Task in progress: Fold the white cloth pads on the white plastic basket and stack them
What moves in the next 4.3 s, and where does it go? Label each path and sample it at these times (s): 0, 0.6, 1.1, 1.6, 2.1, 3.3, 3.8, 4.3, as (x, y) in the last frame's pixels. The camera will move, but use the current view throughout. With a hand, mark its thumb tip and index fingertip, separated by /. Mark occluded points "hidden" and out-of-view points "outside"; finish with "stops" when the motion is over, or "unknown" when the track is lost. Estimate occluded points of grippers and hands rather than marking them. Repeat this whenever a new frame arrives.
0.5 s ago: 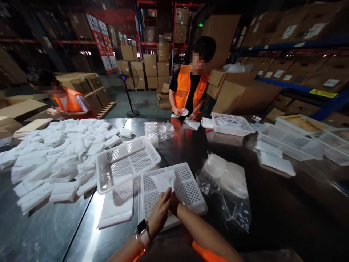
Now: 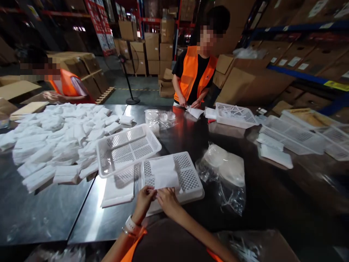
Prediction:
white cloth pouch: (165, 174) (165, 175) (166, 181) (168, 185) (169, 183) (177, 186) (167, 176) (167, 180)
left hand: (158, 189)/(154, 191) (158, 191)/(155, 183) (156, 194)/(153, 182) (149, 195)/(157, 186) (160, 199)/(168, 190) (160, 190)/(169, 182) (160, 193)/(170, 190) (157, 185)/(161, 187)
right hand: (159, 196)/(156, 194) (158, 195)/(156, 196) (207, 202)/(198, 202) (208, 216)/(205, 206) (181, 191)/(170, 188) unknown

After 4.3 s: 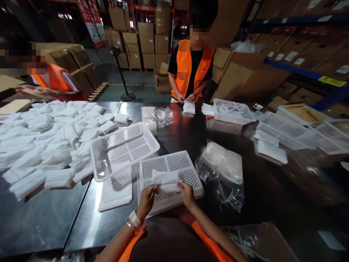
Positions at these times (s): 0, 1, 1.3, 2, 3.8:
left hand: (155, 187)/(160, 188) (156, 184)/(154, 184) (155, 181)/(153, 180) (151, 181)/(150, 189) unknown
right hand: (178, 182)/(179, 193) (175, 180)/(174, 188) (177, 180)/(176, 187) (173, 177)/(176, 185) unknown

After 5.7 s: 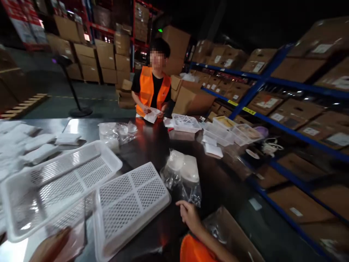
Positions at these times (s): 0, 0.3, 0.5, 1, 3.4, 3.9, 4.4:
white cloth pouch: hidden hidden hidden (126, 193) (143, 194) stops

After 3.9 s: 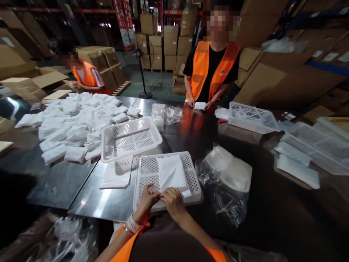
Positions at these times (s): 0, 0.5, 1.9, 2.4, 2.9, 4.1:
white cloth pouch: (172, 175) (173, 176) (172, 177) (169, 180) (169, 184) (170, 170)
right hand: (160, 196)/(161, 198) (163, 195)/(162, 198) (160, 196)/(160, 200) (219, 202)/(209, 209) unknown

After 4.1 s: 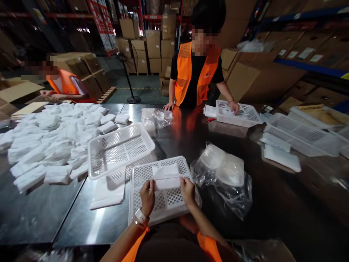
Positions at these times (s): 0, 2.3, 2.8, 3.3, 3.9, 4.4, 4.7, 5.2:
white cloth pouch: hidden (111, 190) (115, 186) (114, 186) (142, 180) (160, 180) (161, 181) (169, 172)
translucent round disc: hidden hidden hidden (207, 179) (177, 187) (172, 208) (161, 206) hidden
left hand: (153, 179)/(154, 188) (110, 193)/(119, 184) (115, 193)/(121, 188) (112, 189)/(116, 187) (120, 183)/(126, 175) (161, 184)/(165, 183) (162, 191)/(167, 189) (169, 192)/(177, 187)
right hand: (181, 177)/(181, 186) (209, 192)/(206, 190) (219, 174)/(220, 172) (203, 185)/(199, 184) (177, 194)/(171, 190) (172, 212)/(170, 211) (166, 205)/(161, 211) unknown

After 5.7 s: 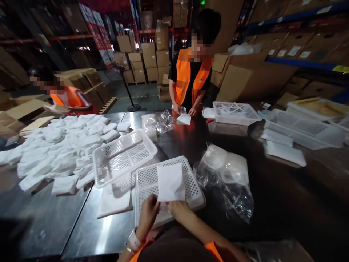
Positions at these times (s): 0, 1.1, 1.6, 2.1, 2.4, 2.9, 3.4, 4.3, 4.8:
left hand: (159, 200)/(159, 201) (163, 200)/(158, 194) (157, 196)/(155, 193) (150, 203)/(159, 197) (162, 199)/(174, 195) (154, 174)/(159, 184) (165, 195)/(170, 194) (154, 178)/(155, 184) (151, 178)/(154, 182)
right hand: (162, 202)/(164, 199) (167, 204)/(163, 207) (201, 199)/(196, 203) (230, 216)/(227, 206) (186, 191)/(177, 192) (179, 171)/(178, 180) (185, 193)/(176, 193) (180, 176)/(181, 184) (178, 172)/(179, 179)

